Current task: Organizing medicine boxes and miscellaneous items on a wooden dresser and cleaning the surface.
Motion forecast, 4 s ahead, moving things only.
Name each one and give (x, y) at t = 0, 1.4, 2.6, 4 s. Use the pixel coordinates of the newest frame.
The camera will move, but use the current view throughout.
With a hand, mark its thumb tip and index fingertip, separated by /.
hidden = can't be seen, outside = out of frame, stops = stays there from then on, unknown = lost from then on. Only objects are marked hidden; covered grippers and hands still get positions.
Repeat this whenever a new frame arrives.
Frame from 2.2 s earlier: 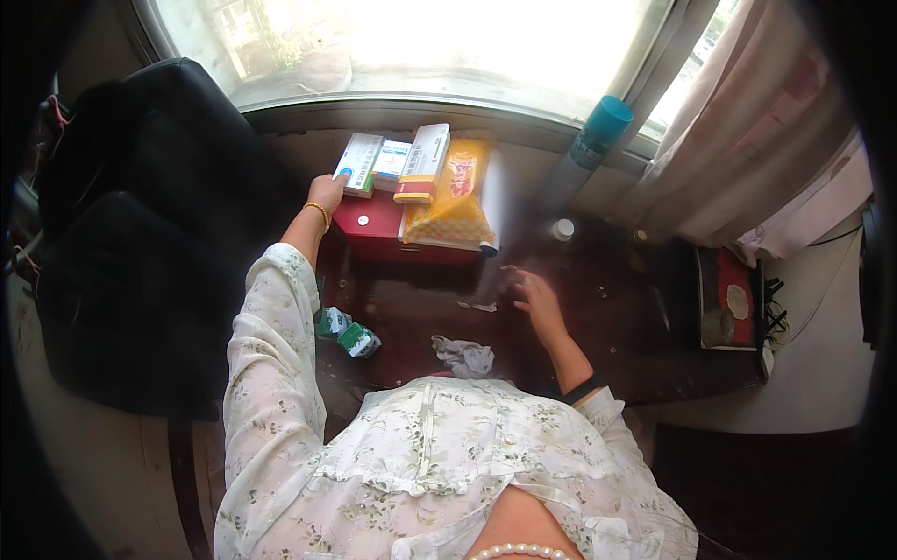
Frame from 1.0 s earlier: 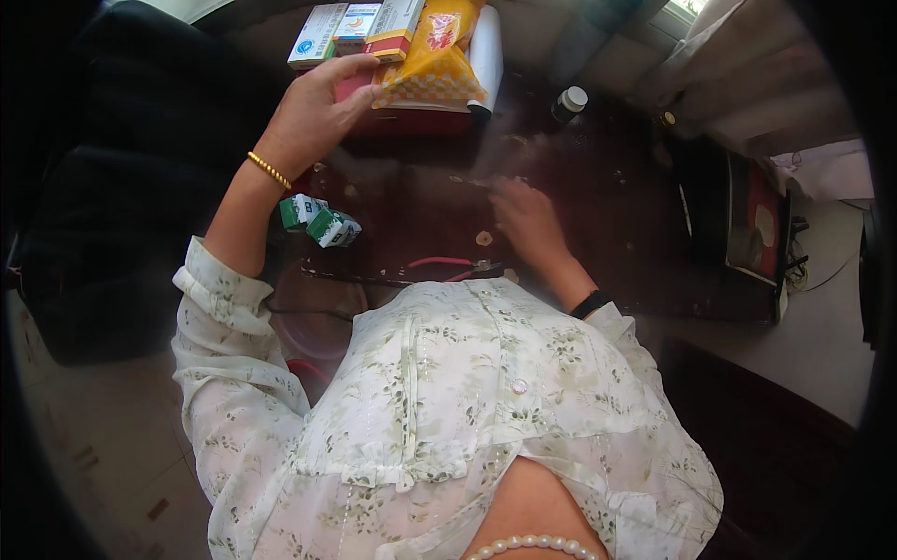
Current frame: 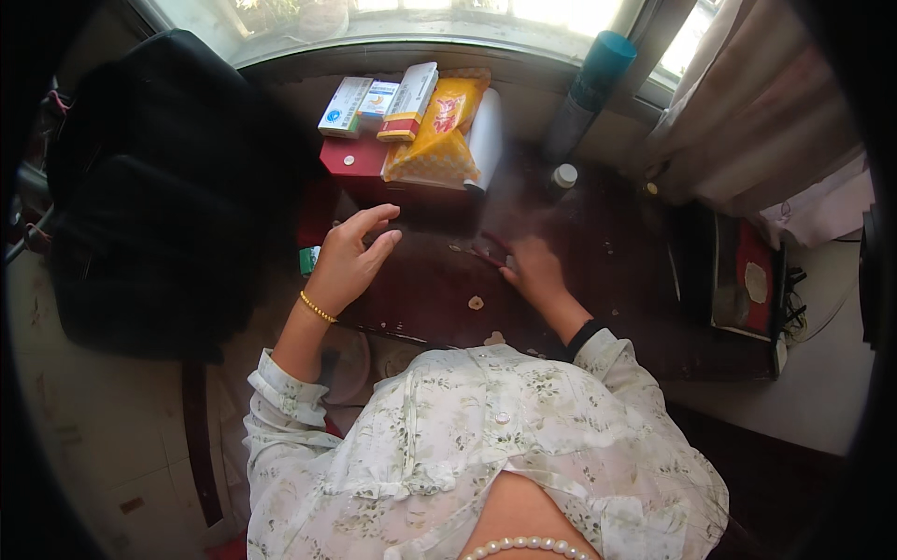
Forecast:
white medicine box with red and yellow stripe: (409, 101) (414, 174) (410, 193) (452, 216)
gray cleaning cloth: hidden (441, 197) (397, 227) (525, 253)
left hand: (397, 236)/(396, 208) (365, 161)/(432, 147) (375, 209)/(433, 177) (400, 228)/(443, 189)
right hand: (504, 273)/(512, 250) (425, 234)/(426, 180) (435, 259)/(402, 234) (490, 211)/(505, 157)

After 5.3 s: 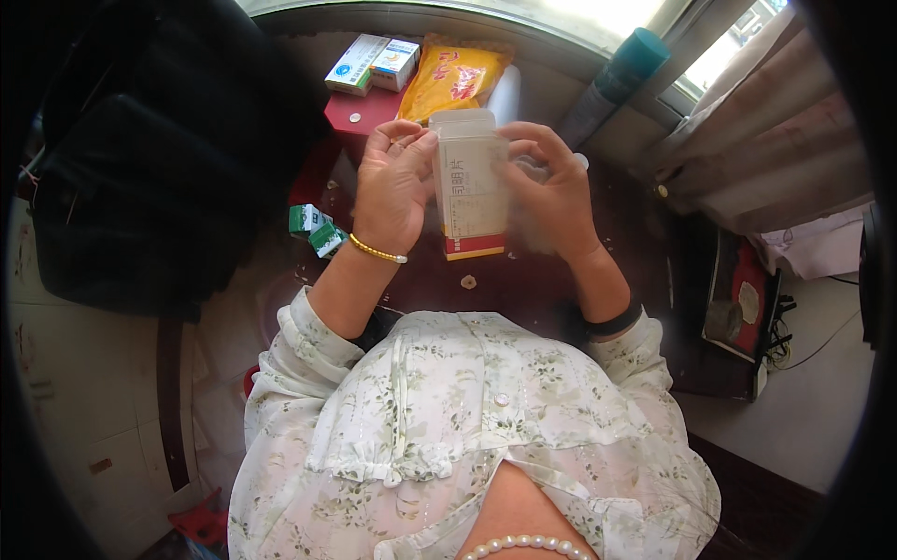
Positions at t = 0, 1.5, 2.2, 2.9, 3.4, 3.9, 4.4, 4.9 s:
white medicine box with red and yellow stripe: (471, 189) (455, 222) (462, 215) (471, 210) (485, 192) (465, 215) (474, 200) (472, 224)
gray cleaning cloth: (530, 228) (525, 247) (519, 246) (537, 253) hidden hidden hidden (535, 276)
left hand: (427, 136)/(424, 123) (457, 173)/(451, 174) (453, 150)/(454, 153) (480, 178)/(500, 143) (489, 246)/(438, 149) (498, 215)/(443, 156) (496, 226)/(446, 146) (452, 256)/(451, 171)
right hand: (497, 166)/(498, 135) (496, 190)/(495, 186) (506, 179)/(501, 160) (519, 200)/(515, 193) (508, 219)/(515, 207) (484, 253)/(495, 243) (490, 251)/(512, 230) (507, 211)/(493, 198)

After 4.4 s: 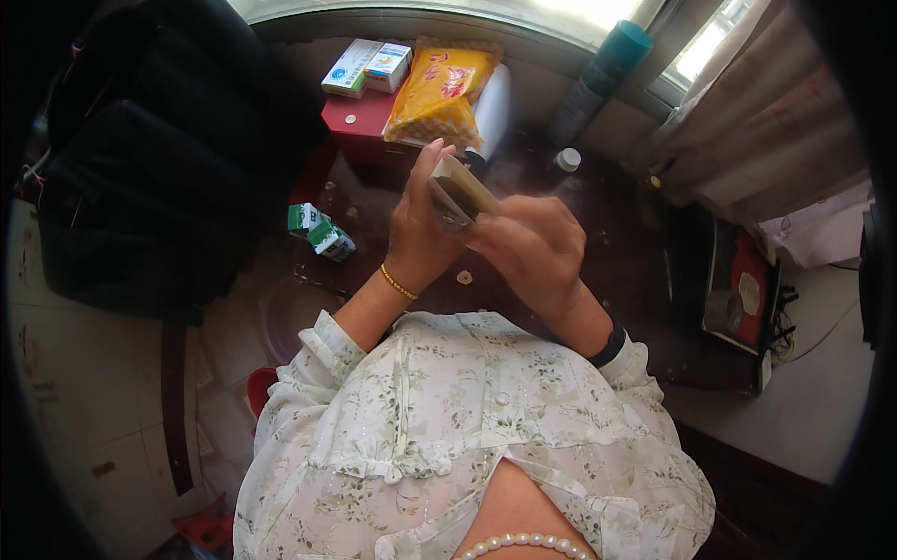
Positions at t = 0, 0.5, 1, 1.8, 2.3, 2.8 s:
white medicine box with red and yellow stripe: (462, 193) (463, 219) (449, 219) (422, 239) (349, 299) (264, 351)
gray cleaning cloth: hidden (527, 268) (516, 268) (487, 276) (389, 320) (310, 356)
left hand: (487, 220)/(435, 142) (446, 253)/(442, 168) (434, 251)/(438, 172) (420, 272)/(399, 217) (366, 324)/(320, 288) (281, 383)/(223, 369)
right hand: (479, 241)/(498, 218) (497, 204)/(483, 193) (475, 218)/(476, 181) (451, 239)/(446, 211) (368, 301)/(368, 279) (272, 346)/(269, 327)

